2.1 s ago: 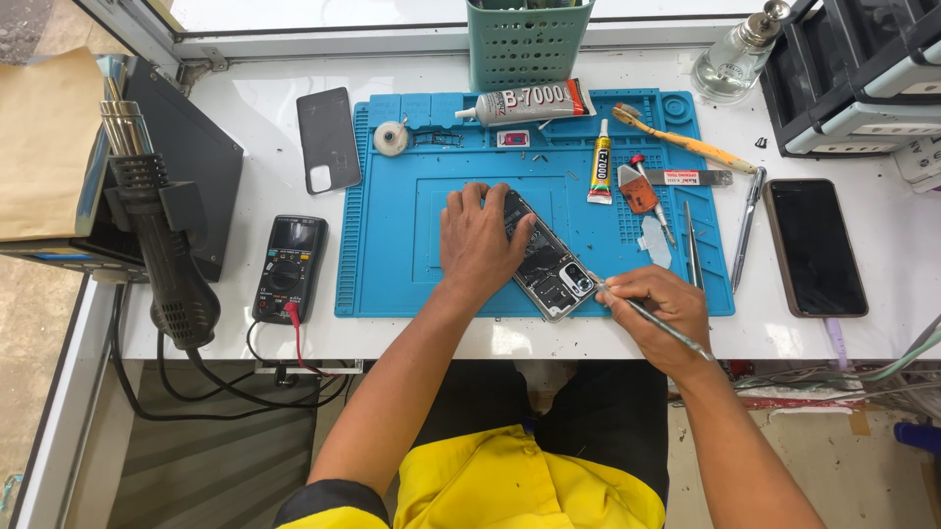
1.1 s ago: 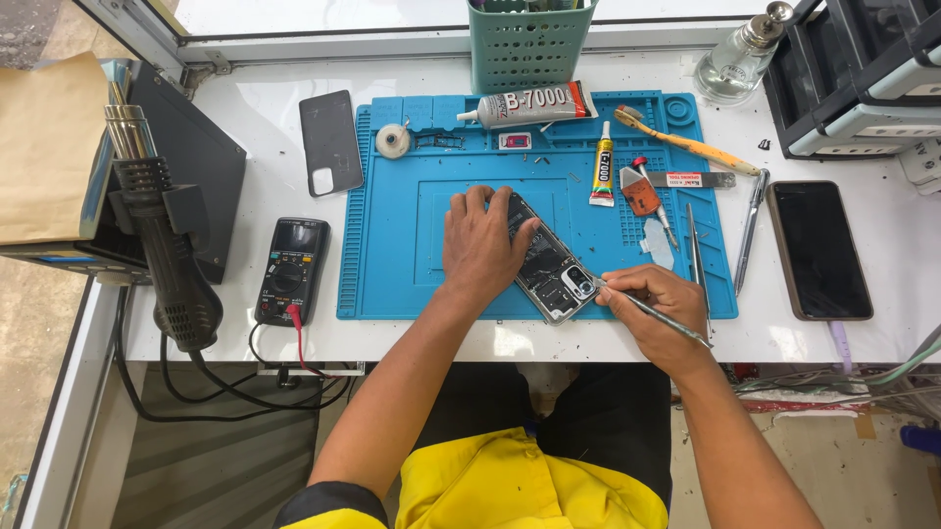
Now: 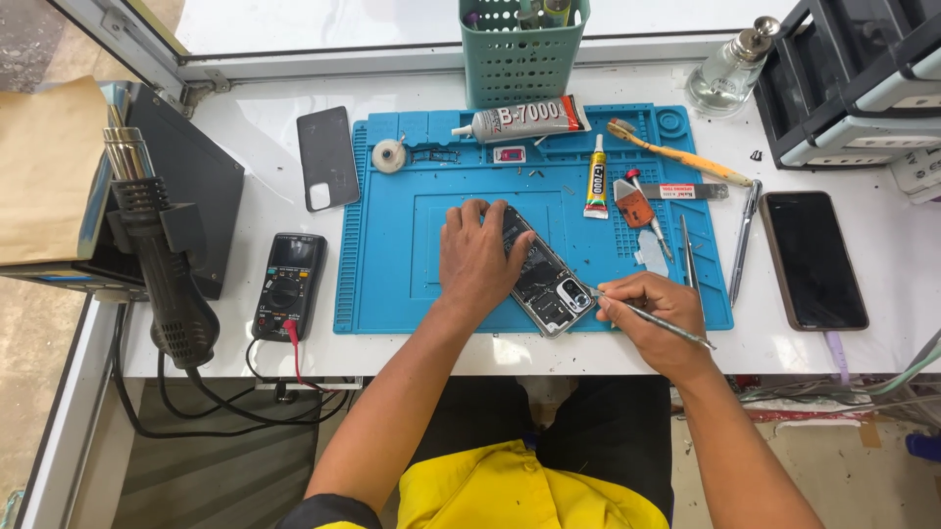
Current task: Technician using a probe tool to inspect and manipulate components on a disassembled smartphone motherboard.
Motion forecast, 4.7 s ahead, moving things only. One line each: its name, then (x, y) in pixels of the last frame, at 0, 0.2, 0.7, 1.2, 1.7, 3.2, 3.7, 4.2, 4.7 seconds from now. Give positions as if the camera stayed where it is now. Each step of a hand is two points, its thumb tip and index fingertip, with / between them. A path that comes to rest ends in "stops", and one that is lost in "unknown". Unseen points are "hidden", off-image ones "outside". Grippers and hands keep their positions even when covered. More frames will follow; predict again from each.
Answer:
thin metal probe tool: (657, 320) (650, 319) (656, 319) (654, 320) (653, 316) (639, 313) (649, 313) (633, 314) (638, 320)

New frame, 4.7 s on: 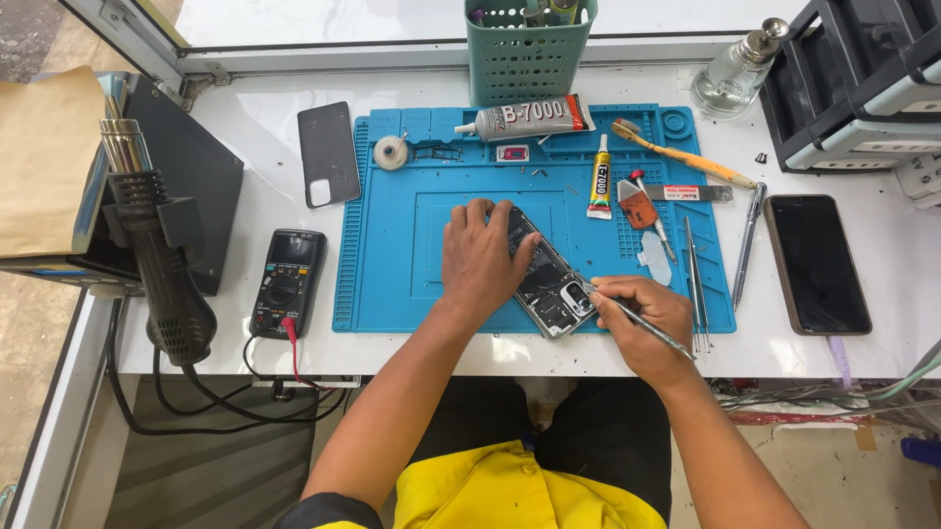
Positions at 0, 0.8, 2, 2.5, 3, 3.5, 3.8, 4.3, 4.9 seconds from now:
thin metal probe tool: (641, 322) (627, 317) (619, 317) (631, 319) (625, 311) (644, 314) stops
left hand: (535, 235)/(506, 207) (535, 237)/(507, 207) (537, 237)/(508, 209) (536, 237)/(508, 207) (536, 237)/(509, 208) (569, 264)/(565, 259) (570, 259)/(566, 261) (560, 257)/(555, 257) (567, 305)/(545, 312)
right hand: (599, 295)/(599, 291) (587, 289)/(586, 285) (580, 287)/(580, 285) (587, 292)/(590, 289) (581, 285)/(584, 280) (604, 278)/(607, 279) stops

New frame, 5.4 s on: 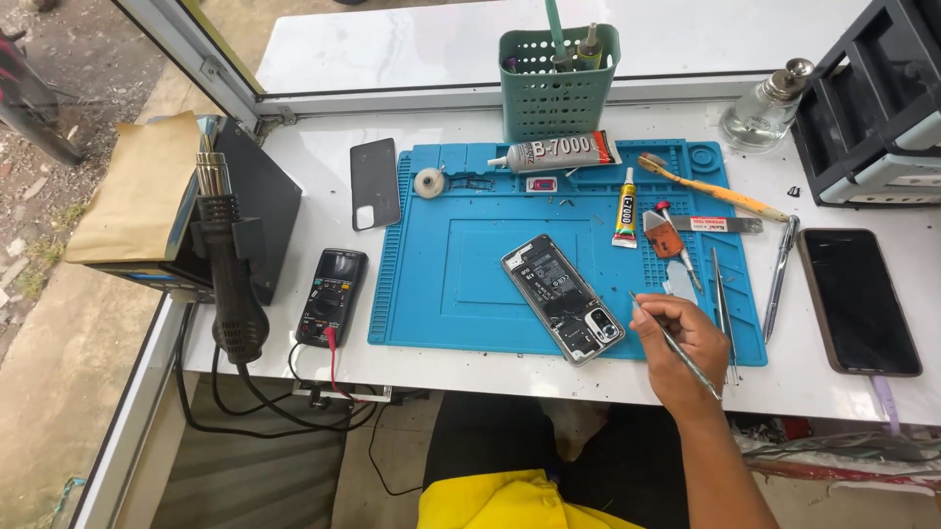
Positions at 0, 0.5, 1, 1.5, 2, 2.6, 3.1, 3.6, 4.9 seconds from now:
thin metal probe tool: (676, 348) (675, 352) (681, 350) (673, 344) (662, 347) (661, 316) (658, 330) stops
right hand: (638, 310)/(639, 307) (635, 314)/(636, 312) (646, 310)/(645, 307) (637, 317)/(646, 307) (630, 319)/(632, 313) (616, 297)/(623, 293) (617, 310)/(626, 314) stops

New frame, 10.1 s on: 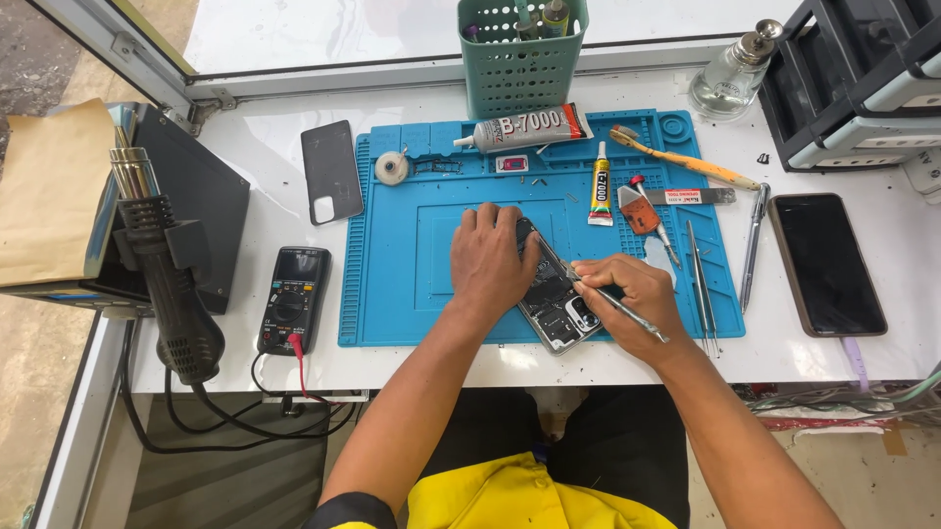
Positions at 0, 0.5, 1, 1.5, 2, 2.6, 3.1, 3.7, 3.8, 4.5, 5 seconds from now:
thin metal probe tool: (619, 307) (632, 304) (618, 305) (634, 286) (634, 289) (638, 287) (641, 287) (640, 287) (640, 291) (626, 296) (621, 294)
left hand: (532, 236)/(517, 220) (532, 236)/(516, 219) (533, 236)/(516, 218) (551, 243)/(550, 234) (566, 252)/(557, 249) (561, 235)/(544, 250) (580, 251)/(567, 251) (500, 205)/(448, 169) (505, 210)/(480, 182) (530, 230)/(517, 218) (530, 231)/(516, 219)
right hand: (577, 284)/(585, 287) (584, 283)/(590, 286) (576, 284)/(582, 285) (589, 265)/(598, 266) (590, 267)/(601, 270) (593, 265)/(606, 267) (596, 263)/(608, 267) (597, 264)/(608, 270) (595, 267)/(609, 273) (584, 279)/(588, 276) (579, 277)/(583, 273)

